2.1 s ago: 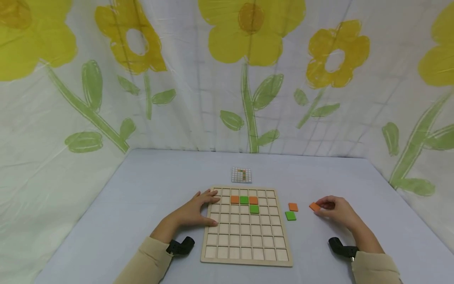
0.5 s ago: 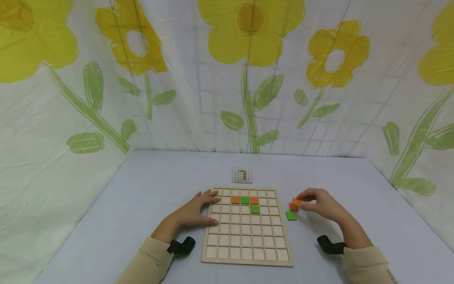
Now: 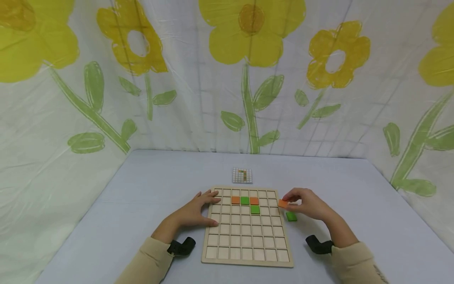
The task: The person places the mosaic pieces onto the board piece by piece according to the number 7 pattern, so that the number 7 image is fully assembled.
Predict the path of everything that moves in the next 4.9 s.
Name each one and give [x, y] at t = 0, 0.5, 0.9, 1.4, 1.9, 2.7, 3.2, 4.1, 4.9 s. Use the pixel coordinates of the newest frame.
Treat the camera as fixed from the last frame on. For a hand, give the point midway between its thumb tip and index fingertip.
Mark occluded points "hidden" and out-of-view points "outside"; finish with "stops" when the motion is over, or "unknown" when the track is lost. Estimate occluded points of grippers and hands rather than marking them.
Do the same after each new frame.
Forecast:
orange square mosaic tile: [283, 204] [270, 207] [260, 211] [255, 216] stops
right hand: [281, 205] [267, 208] [256, 211] [253, 217] [253, 219] [253, 220] [253, 220] [264, 210] [287, 215]

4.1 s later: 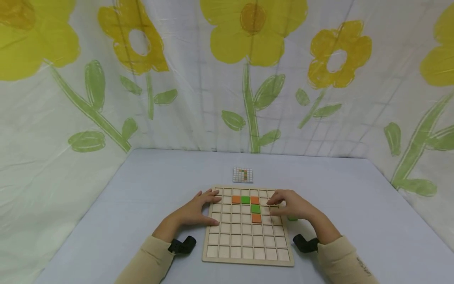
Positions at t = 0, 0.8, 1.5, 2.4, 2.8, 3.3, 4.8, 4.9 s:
green square mosaic tile: [292, 218] [292, 218] [292, 218] [283, 215] [272, 220] [260, 225] [257, 229] [257, 228]
right hand: [265, 210] [287, 215] [291, 220] [282, 217] [270, 221] [258, 227] [256, 230] [255, 230]

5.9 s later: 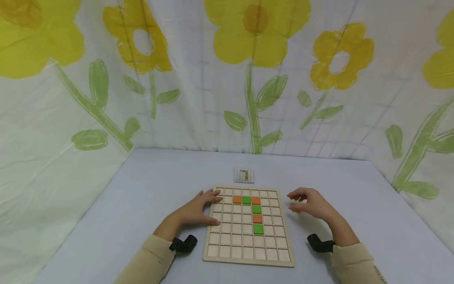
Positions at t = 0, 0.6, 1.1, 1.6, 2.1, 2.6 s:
orange square mosaic tile: [296, 207] [296, 207] [295, 208] [293, 207] [272, 222] [260, 236]
right hand: [286, 202] [295, 204] [294, 210] [291, 208] [270, 223] [258, 237]

